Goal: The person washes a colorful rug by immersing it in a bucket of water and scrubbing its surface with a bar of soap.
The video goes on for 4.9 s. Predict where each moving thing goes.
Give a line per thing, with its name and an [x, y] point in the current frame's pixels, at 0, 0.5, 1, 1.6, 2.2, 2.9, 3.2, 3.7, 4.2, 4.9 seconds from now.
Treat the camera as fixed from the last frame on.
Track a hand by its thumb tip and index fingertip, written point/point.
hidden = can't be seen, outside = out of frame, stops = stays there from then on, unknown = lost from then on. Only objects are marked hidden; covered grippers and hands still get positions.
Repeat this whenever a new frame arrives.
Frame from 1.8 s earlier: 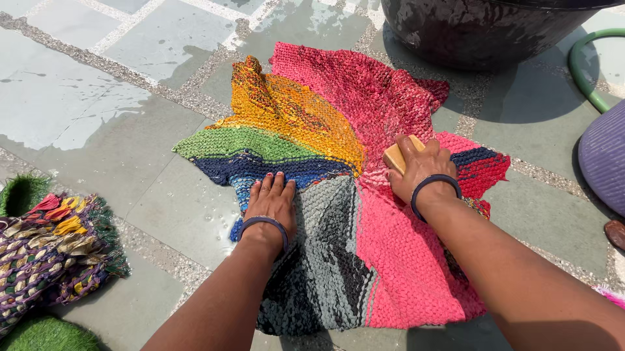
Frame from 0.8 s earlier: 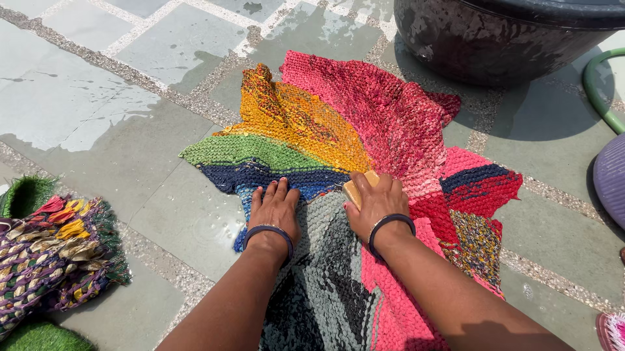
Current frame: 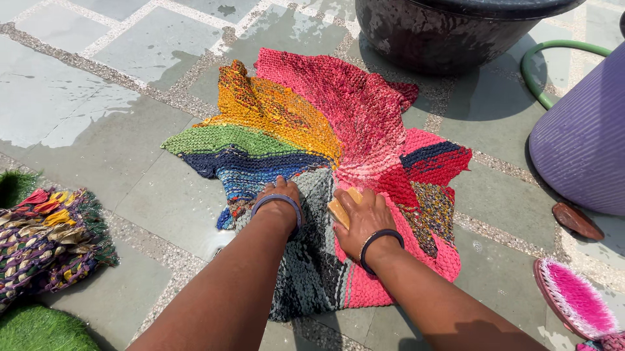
multicolored star-shaped knitted rug: [327, 177] [323, 175] [335, 186] [332, 184] [337, 183] [340, 184] [326, 194] [329, 199] [334, 197] [339, 207]
tan bar of soap: [344, 206] [333, 230] [329, 226] [350, 178] [331, 196] [322, 208] [342, 178] [332, 185] [334, 213] [367, 178]
left hand: [298, 213]/[288, 182] [313, 230]/[311, 203] [313, 215]/[313, 201] [310, 215]/[311, 199] [297, 208]/[297, 190] [286, 213]/[249, 172] [298, 242]/[295, 211] [296, 206]/[294, 196] [320, 185]/[310, 185] [318, 214]/[322, 174]
right hand: [333, 228]/[335, 194] [330, 246]/[329, 214] [324, 247]/[319, 214] [335, 200]/[341, 168] [326, 218]/[320, 185] [316, 227]/[311, 194] [332, 187]/[345, 156] [324, 200]/[329, 172] [331, 231]/[325, 201] [361, 198]/[357, 164]

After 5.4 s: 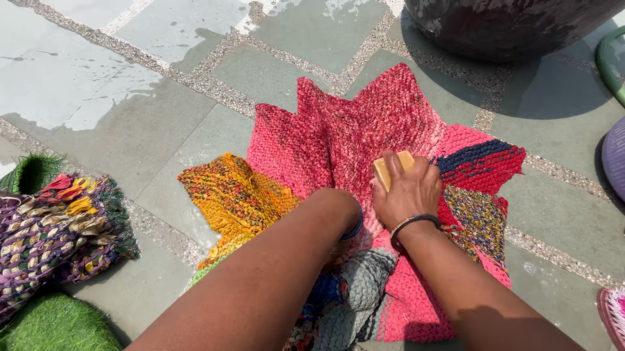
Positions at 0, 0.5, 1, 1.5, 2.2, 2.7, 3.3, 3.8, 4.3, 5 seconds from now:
multicolored star-shaped knitted rug: [363, 207] [358, 213] [361, 209] [361, 212] [353, 210] [348, 206] [349, 203] [350, 215] [369, 202] outside
tan bar of soap: [393, 168] [394, 177] [426, 156] [443, 141] [408, 164] [361, 164] [473, 160] [418, 190] [429, 282] [596, 84]
left hand: [350, 219]/[348, 204] [339, 217]/[338, 203] [342, 204]/[336, 169] [317, 184]/[314, 148] [319, 196]/[317, 151] [319, 174]/[310, 139] [312, 170]/[303, 136] [314, 205]/[286, 185] [355, 113]/[333, 132] outside
right hand: [372, 190]/[378, 156] [380, 192]/[388, 159] [403, 170]/[425, 138] [422, 154]/[437, 125] [398, 185]/[405, 147] [347, 182]/[359, 145] [447, 170]/[475, 145] [405, 211]/[427, 177] [416, 259]/[391, 256] [617, 28]/[588, 22]

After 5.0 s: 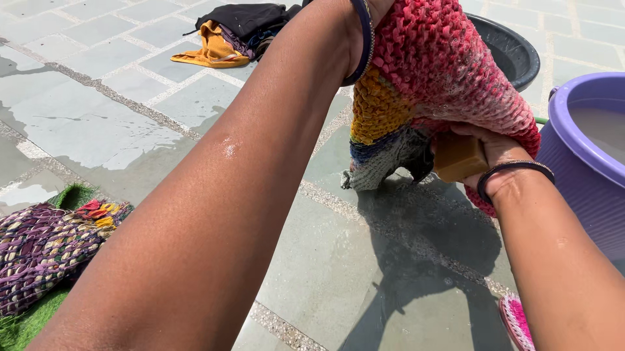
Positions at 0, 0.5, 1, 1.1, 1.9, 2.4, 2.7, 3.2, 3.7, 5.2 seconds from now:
multicolored star-shaped knitted rug: [430, 88] [387, 230] [392, 236] [392, 235] [390, 239] [384, 237] [388, 237] [390, 238] [387, 238] [396, 245]
tan bar of soap: [459, 157] [450, 252] [371, 222] [372, 219] [425, 213] [401, 222] [403, 220] [418, 213] [417, 209] [384, 221]
left hand: [419, 35]/[426, 50] [345, 247]/[330, 232] [355, 234]/[353, 212] [352, 236]/[355, 216] [346, 241]/[353, 218] [344, 233]/[355, 222] [343, 231]/[355, 222] [339, 226]/[351, 212] [357, 233]/[349, 221] [354, 239]/[351, 226]
right hand: [456, 129]/[450, 126] [423, 244]/[426, 243] [355, 228]/[366, 204] [360, 228]/[365, 204] [404, 217]/[420, 200] [385, 229]/[395, 205] [387, 220]/[413, 208] [401, 214]/[427, 199] [397, 211]/[422, 194] [368, 224]/[380, 202]

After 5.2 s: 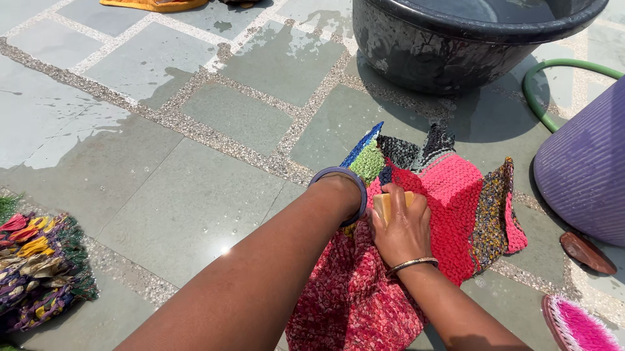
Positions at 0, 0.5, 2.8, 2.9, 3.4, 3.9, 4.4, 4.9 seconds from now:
multicolored star-shaped knitted rug: [410, 239] [404, 234] [410, 229] [405, 232] [401, 237] [405, 238] [404, 230] [395, 223]
tan bar of soap: [392, 205] [437, 199] [409, 231] [409, 231] [413, 237] [430, 226] [413, 228] [419, 184]
left hand: [357, 235]/[351, 214] [380, 239]/[375, 204] [413, 187]/[413, 189] [419, 189]/[419, 191] [396, 213]/[392, 215] [374, 241]/[370, 205] [372, 223]/[351, 185] [362, 234]/[357, 198]
right hand: [373, 212]/[388, 184] [417, 207]/[444, 188] unknown

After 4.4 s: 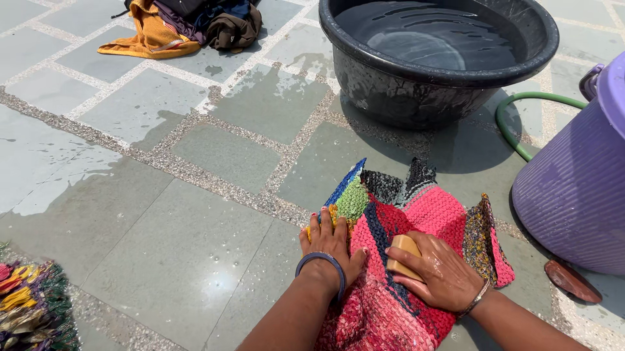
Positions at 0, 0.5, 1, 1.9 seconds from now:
tan bar of soap: [403, 256] [407, 210] [379, 223] [342, 244]
left hand: [364, 253]/[341, 215] [354, 264]/[348, 227] [357, 259]/[323, 246] [333, 226]/[328, 213]
right hand: [398, 272]/[393, 240] [395, 214]/[409, 189] [362, 234]/[378, 201] [338, 252]/[336, 217]

